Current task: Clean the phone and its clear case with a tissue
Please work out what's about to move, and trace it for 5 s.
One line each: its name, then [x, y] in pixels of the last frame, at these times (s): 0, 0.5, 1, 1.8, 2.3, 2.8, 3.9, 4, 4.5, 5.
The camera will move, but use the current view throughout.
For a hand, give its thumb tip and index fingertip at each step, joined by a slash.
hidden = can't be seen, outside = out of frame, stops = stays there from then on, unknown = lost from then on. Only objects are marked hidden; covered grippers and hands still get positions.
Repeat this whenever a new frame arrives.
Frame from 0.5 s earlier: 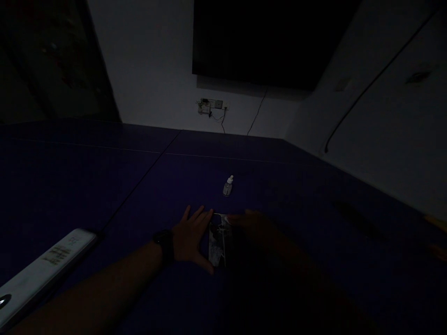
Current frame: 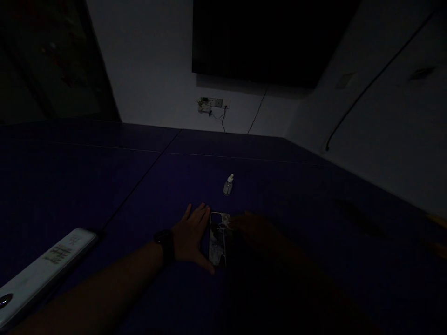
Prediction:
white tissue: [228, 223] [216, 225] [223, 225] [216, 227] [225, 230] [220, 231] [218, 233] [225, 233] [222, 236] [216, 234]
right hand: [243, 230]/[227, 228] [229, 234]/[214, 229] [233, 232]/[217, 231] [227, 235]/[215, 233] [233, 236]/[221, 238] [230, 240]/[217, 239] [229, 241]/[216, 241] [233, 241]/[220, 243] [230, 244]/[217, 245] [223, 245]/[211, 242]

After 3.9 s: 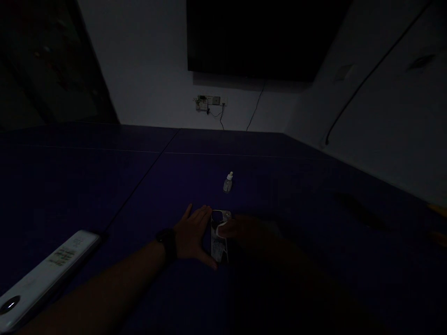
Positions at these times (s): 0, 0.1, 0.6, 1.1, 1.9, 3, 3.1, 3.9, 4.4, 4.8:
white tissue: [219, 230] [226, 230] [223, 233] [217, 231] [223, 236] [213, 238] [216, 250] [216, 225] [220, 237] [221, 231]
right hand: [231, 237]/[217, 239] [234, 238]/[221, 240] [231, 240]/[219, 243] [225, 242]/[212, 239] [230, 245]/[219, 244] [223, 254]/[208, 247] [229, 266]/[211, 264] [228, 238]/[214, 233] [233, 248]/[219, 242] unknown

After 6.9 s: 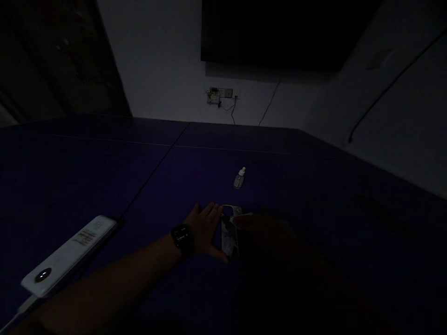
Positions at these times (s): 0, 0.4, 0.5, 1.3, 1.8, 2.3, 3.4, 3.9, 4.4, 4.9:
white tissue: [234, 221] [235, 233] [234, 233] [231, 227] [233, 222] [233, 222] [236, 219] [238, 227] [238, 228] [240, 220]
left hand: [231, 256]/[223, 211] [230, 256]/[223, 210] [227, 237]/[222, 211] [216, 221]/[224, 209] [215, 218]/[223, 209] [217, 217]/[220, 214] [218, 218]/[223, 212] [223, 225]/[227, 212] [231, 268]/[231, 209] [226, 265]/[233, 211]
right hand: [250, 235]/[231, 227] [251, 242]/[231, 239] [252, 242]/[232, 239] [251, 239]/[230, 232] [249, 232]/[229, 226] [252, 236]/[229, 227] [249, 236]/[234, 225] [248, 233]/[236, 230] [245, 231]/[233, 228] [247, 229]/[237, 227]

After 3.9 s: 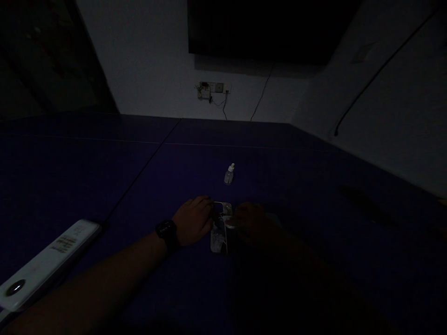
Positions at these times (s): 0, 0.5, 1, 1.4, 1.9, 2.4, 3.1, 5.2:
white tissue: [228, 222] [228, 224] [230, 216] [236, 214] [236, 217] [234, 222] [223, 247] [227, 237]
left hand: [212, 222]/[217, 208] [220, 263]/[220, 205] [215, 261]/[222, 207] [202, 243]/[225, 208] [215, 252]/[219, 218] [217, 252]/[221, 221] [219, 253]/[220, 222] [219, 256]/[221, 219]
right hand: [237, 228]/[226, 225] [234, 226]/[223, 224] [236, 224]/[227, 222] [240, 222]/[229, 217] [241, 226]/[231, 222] [237, 226]/[234, 227] [231, 252]/[222, 253] [231, 243]/[227, 244]

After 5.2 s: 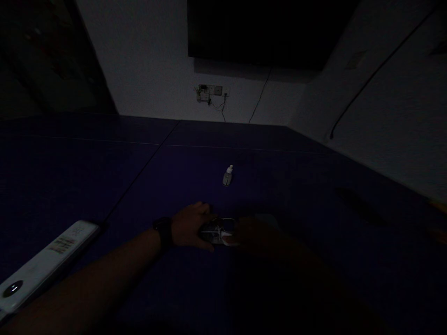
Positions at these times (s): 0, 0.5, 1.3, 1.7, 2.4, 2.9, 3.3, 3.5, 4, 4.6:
white tissue: [226, 237] [219, 239] [220, 227] [232, 221] [235, 221] [240, 236] [234, 233] [223, 231] [225, 220] [223, 218]
right hand: [229, 243]/[226, 244] [225, 245]/[221, 244] [223, 232]/[220, 229] [232, 222]/[231, 223] [235, 222]/[234, 225] [239, 238]/[240, 238] [238, 240]/[237, 239] [230, 239]/[226, 236] [228, 226]/[223, 221] [229, 227]/[223, 221]

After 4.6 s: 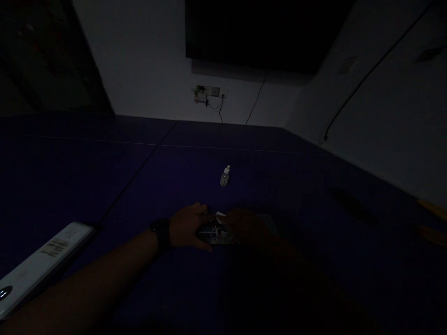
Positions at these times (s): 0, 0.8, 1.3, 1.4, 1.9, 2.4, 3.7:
white tissue: [221, 219] [230, 225] [236, 229] [234, 223] [237, 237] [237, 235] [233, 229]
left hand: [215, 256]/[217, 221] [216, 255]/[216, 220] [215, 254]/[216, 222] [216, 254]/[216, 222] [215, 254]/[215, 221] [214, 255]/[215, 222] [215, 247]/[222, 209]

